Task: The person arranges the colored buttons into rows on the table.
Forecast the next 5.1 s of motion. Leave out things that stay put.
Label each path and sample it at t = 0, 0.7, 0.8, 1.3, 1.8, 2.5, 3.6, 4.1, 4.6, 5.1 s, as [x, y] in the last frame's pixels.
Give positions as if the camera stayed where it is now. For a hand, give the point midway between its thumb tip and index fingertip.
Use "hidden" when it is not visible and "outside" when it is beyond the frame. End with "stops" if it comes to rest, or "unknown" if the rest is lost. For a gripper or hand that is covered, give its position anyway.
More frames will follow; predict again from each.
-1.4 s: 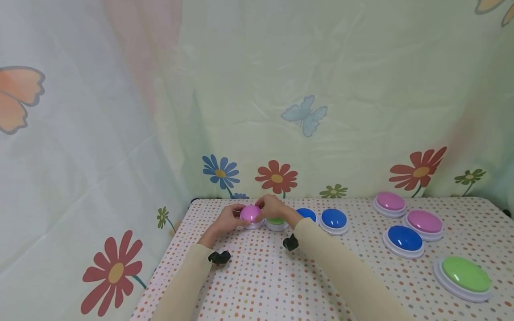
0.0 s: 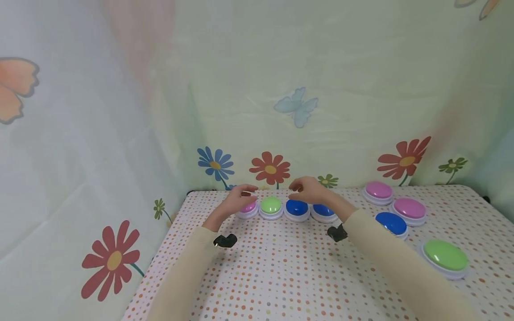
blue dome button: [391, 225] [391, 225] [391, 225] [391, 225] [390, 227] [389, 227] [366, 231] [343, 233] [334, 233] [332, 234]
left hand: [269, 193] [334, 204] [344, 207] [373, 217] [388, 223] [399, 227] [374, 229] [351, 231] [343, 231] [341, 232]
right hand: [301, 193] [351, 203] [359, 204] [392, 212] [410, 223] [413, 229] [384, 232] [361, 234] [353, 234] [350, 234]

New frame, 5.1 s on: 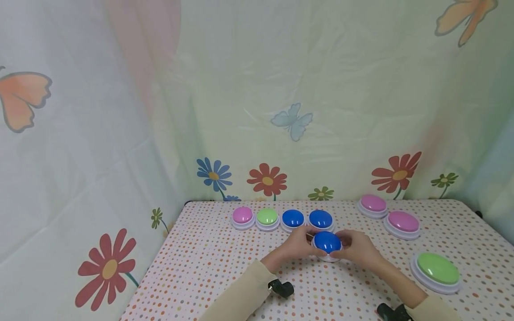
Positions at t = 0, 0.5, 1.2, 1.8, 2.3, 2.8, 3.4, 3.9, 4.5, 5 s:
green dome button: [437, 271] [437, 271] [437, 271] [437, 271] [437, 271] [436, 270] [436, 269] [424, 265] [391, 251] [351, 241]
left hand: [335, 242] [335, 242] [338, 232] [392, 242] [422, 259] [432, 265] [441, 266] [430, 264] [400, 249] [359, 241]
right hand: [344, 245] [344, 245] [355, 242] [417, 245] [449, 257] [458, 269] [457, 270] [444, 263] [408, 249] [366, 240]

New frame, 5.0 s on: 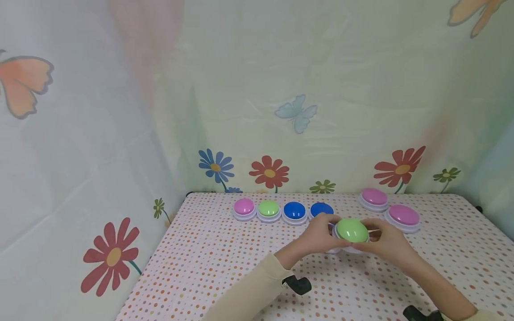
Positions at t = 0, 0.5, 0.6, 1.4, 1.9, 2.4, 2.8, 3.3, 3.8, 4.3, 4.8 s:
green dome button: [352, 234] [323, 229] [320, 229] [297, 225] [296, 229] [296, 232] stops
left hand: [360, 234] [330, 229] [328, 229] [305, 226] [304, 229] [305, 232] [303, 234] [305, 234] [304, 234] [302, 232] [301, 209]
right hand: [367, 234] [337, 230] [334, 230] [312, 227] [310, 230] [309, 233] [309, 234] [309, 235] [309, 234] [310, 232] [327, 199]

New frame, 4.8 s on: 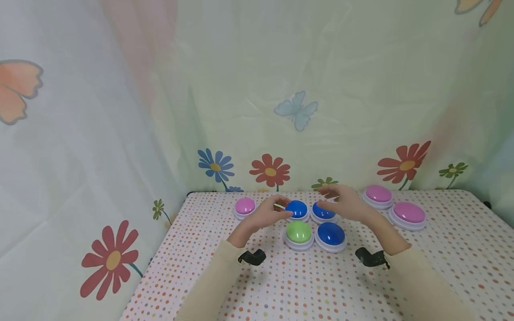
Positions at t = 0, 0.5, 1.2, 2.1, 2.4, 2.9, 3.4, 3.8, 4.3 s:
pink dome button: [408, 215] [408, 215] [408, 215] [409, 215] [409, 217] [406, 220] [402, 221] [381, 217] [337, 218]
left hand: [303, 208] [337, 195] [382, 202] [406, 212] [408, 214] [410, 216] [406, 217] [388, 217] [342, 217]
right hand: [329, 198] [358, 177] unknown

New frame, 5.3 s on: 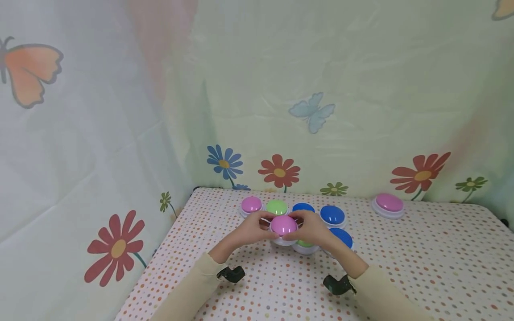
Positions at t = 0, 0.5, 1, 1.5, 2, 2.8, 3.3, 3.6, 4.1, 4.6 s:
pink dome button: [284, 228] [273, 229] [273, 232] stops
left hand: [290, 226] [281, 227] [279, 230] [280, 231] [281, 232] [279, 233] [276, 224] [281, 214] [317, 207] [357, 212]
right hand: [296, 227] [285, 227] [285, 230] [285, 231] [286, 231] [286, 231] [301, 211] [327, 197] [359, 198] [393, 200]

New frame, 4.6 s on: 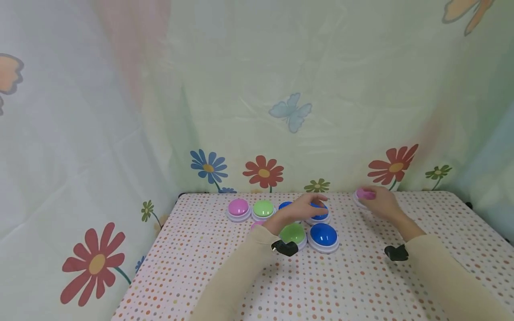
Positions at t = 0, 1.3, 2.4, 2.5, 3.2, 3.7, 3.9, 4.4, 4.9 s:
pink dome button: [367, 196] [367, 198] [368, 211] [368, 213] [368, 216] [360, 213] [351, 214] [315, 217] [287, 217]
left hand: [340, 207] [376, 215] [373, 210] [373, 211] [374, 215] [367, 211] [357, 212] [324, 215] [295, 215]
right hand: [372, 193] [383, 196] [380, 210] [380, 212] [381, 215] [372, 212] [362, 212] [328, 215] [300, 215]

